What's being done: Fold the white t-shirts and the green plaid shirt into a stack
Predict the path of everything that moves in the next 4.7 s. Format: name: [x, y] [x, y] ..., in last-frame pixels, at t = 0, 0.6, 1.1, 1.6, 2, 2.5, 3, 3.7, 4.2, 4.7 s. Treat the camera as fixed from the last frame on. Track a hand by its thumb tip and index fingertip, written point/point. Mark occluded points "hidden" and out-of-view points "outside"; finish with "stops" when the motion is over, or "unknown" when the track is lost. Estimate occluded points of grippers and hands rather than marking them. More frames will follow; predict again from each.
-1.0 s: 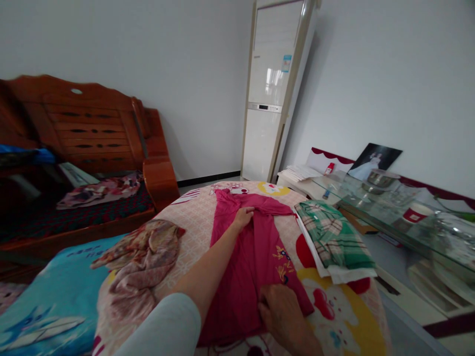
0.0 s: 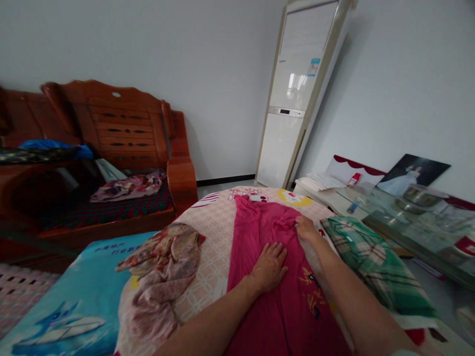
magenta pink t-shirt: [273, 289] [278, 291] [275, 293] [276, 287] [276, 280] [276, 281] [271, 276] [262, 272] [261, 274] [269, 272]
left hand: [288, 269]/[288, 251] [289, 267]/[288, 250] [289, 268]/[288, 250] [285, 258]/[285, 242] [291, 234]/[294, 227] [296, 237]/[296, 225] [248, 234]/[251, 222] [246, 243]/[246, 228] [252, 245]/[252, 230] [251, 246]/[252, 231]
right hand: [297, 223]/[292, 222] [302, 234]/[297, 238] [290, 222]/[290, 224] [311, 251]/[308, 260] [320, 291]/[322, 308] [332, 305]/[336, 314] [290, 298]/[288, 299] [258, 228]/[259, 230] [257, 232]/[255, 233] [286, 273]/[284, 277]

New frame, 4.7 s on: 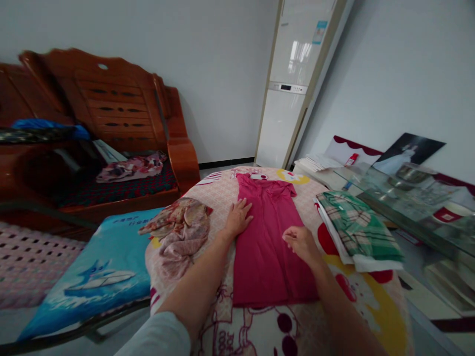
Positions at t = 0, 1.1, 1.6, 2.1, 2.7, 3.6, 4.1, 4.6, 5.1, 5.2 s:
magenta pink t-shirt: [269, 237] [273, 237] [272, 224] [270, 214] [268, 210] [267, 210] [274, 249] [264, 245] [259, 238] [258, 236]
left hand: [253, 217]/[253, 205] [280, 313]/[287, 293] unknown
right hand: [283, 235]/[282, 239] [309, 305]/[293, 287] [308, 271]/[293, 265] [301, 211]/[293, 206] [300, 215]/[298, 216] [296, 239]/[290, 240] [305, 284]/[306, 292] [273, 221]/[268, 225] [263, 190]/[258, 190] [261, 191]/[256, 191]

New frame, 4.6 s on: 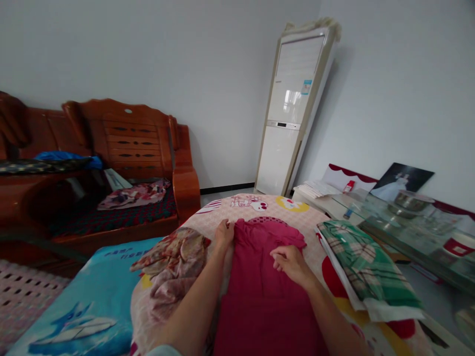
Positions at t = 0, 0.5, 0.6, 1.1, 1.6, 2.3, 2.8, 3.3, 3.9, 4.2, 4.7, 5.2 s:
magenta pink t-shirt: [266, 283] [259, 274] [259, 272] [259, 268] [259, 266] [260, 271] [259, 272] [258, 267] [258, 263] [262, 270] stops
left hand: [232, 222]/[231, 221] [231, 227]/[234, 227] [229, 228]/[235, 225] [229, 222]/[227, 226] [221, 220]/[215, 224] [225, 226]/[224, 226] [221, 231]/[216, 232] [220, 218]/[221, 218] [232, 214]/[233, 215] [235, 216]/[237, 216] [231, 222]/[231, 222] [233, 216]/[233, 214]
right hand: [274, 255]/[269, 259] [263, 219]/[259, 219] [261, 220]/[257, 220] [261, 217]/[260, 217] [254, 224]/[251, 217] [249, 228]/[245, 224] [250, 228]/[247, 223] [252, 224]/[249, 221] [241, 232]/[241, 234] [253, 244]/[247, 232] [265, 245]/[271, 254] [267, 242]/[270, 250]

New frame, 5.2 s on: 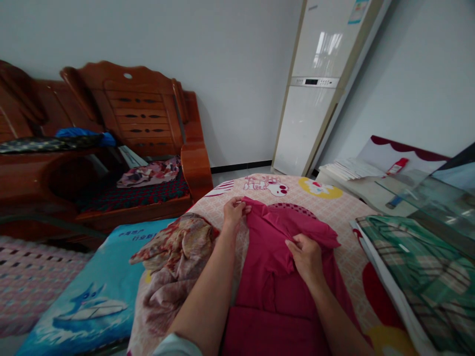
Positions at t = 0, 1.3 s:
left hand: [247, 203]/[246, 200] [247, 216]/[243, 225]
right hand: [288, 239]/[291, 247] [283, 248]/[285, 255]

